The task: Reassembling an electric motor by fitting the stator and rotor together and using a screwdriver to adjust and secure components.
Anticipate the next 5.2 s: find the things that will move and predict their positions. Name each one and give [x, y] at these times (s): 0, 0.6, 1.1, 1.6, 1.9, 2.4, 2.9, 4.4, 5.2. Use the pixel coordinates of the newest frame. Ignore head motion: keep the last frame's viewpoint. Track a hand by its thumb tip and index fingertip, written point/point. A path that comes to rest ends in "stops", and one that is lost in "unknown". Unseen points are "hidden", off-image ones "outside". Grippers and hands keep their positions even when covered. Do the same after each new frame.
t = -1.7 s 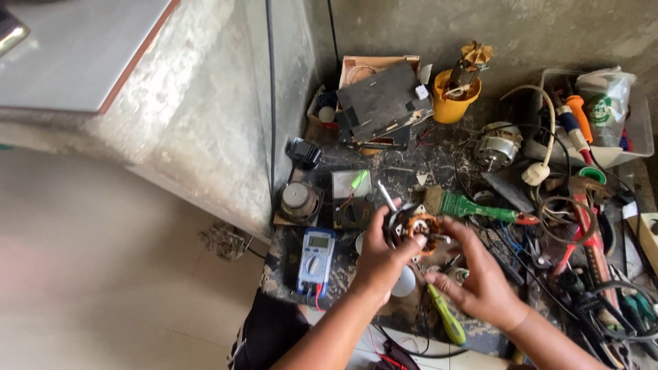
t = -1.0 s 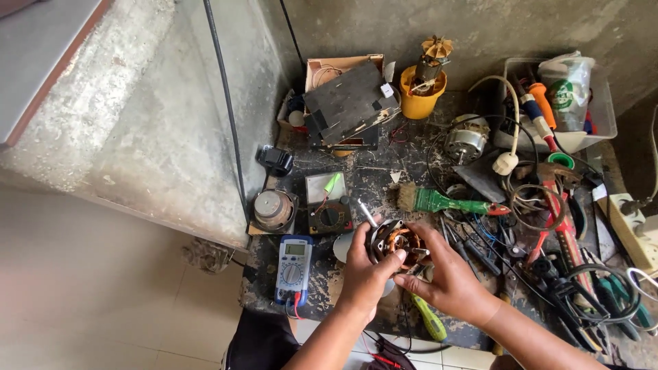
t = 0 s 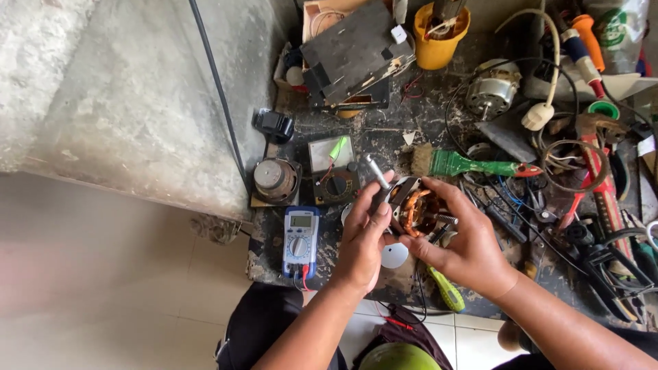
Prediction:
electric motor with copper windings: [413, 208] [429, 200] [429, 206] [429, 206] [429, 207] [429, 213] [426, 224] [420, 221] [419, 217]
left hand: [386, 205]/[390, 175] [403, 199]/[408, 173] [403, 202]/[409, 175] [406, 202]/[413, 173] [404, 201]/[411, 173] [400, 198]/[407, 176] [402, 202]/[410, 183] [398, 204]/[402, 183] [414, 211]/[415, 188]
right hand: [405, 243]/[423, 182] [419, 231]/[441, 178] [421, 238]/[439, 183] [422, 238]/[443, 183] [421, 239]/[443, 184] [438, 243]/[438, 182] [440, 240]/[423, 200] [435, 234]/[418, 200] [436, 240]/[423, 189]

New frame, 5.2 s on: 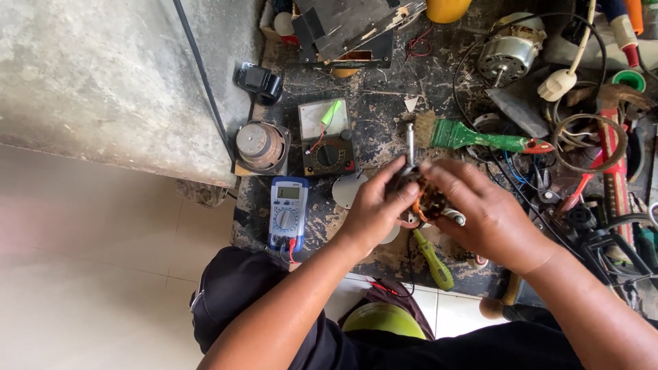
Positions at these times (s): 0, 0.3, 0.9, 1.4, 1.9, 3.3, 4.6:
electric motor with copper windings: [419, 195] [393, 173] [352, 147] [352, 148] [358, 154] [380, 163] [393, 173]
gray metal motor end cap: [489, 127] [489, 127] [489, 127] [489, 127] [489, 127] [476, 151] [433, 185]
left hand: [416, 189]/[418, 162] [377, 167]/[372, 138] [330, 146]/[330, 123] [330, 146]/[331, 124] [334, 148]/[335, 129] [359, 156]/[363, 132] [378, 162]/[383, 146]
right hand: [435, 219]/[427, 164] [483, 186]/[499, 132] [417, 224]/[398, 213] [408, 237]/[401, 220] [479, 178]/[480, 175] [464, 171]/[492, 123] [444, 214]/[451, 165]

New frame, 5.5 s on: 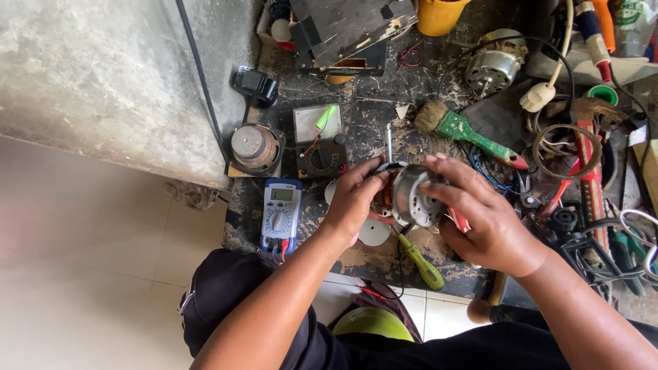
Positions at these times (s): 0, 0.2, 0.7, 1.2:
left hand: [383, 174]/[388, 158] [386, 176]/[391, 158] [382, 175]/[389, 156] [396, 186]/[396, 158]
right hand: [444, 216]/[423, 188] [433, 217]/[415, 189] [408, 224]/[415, 175] [413, 225]/[422, 173]

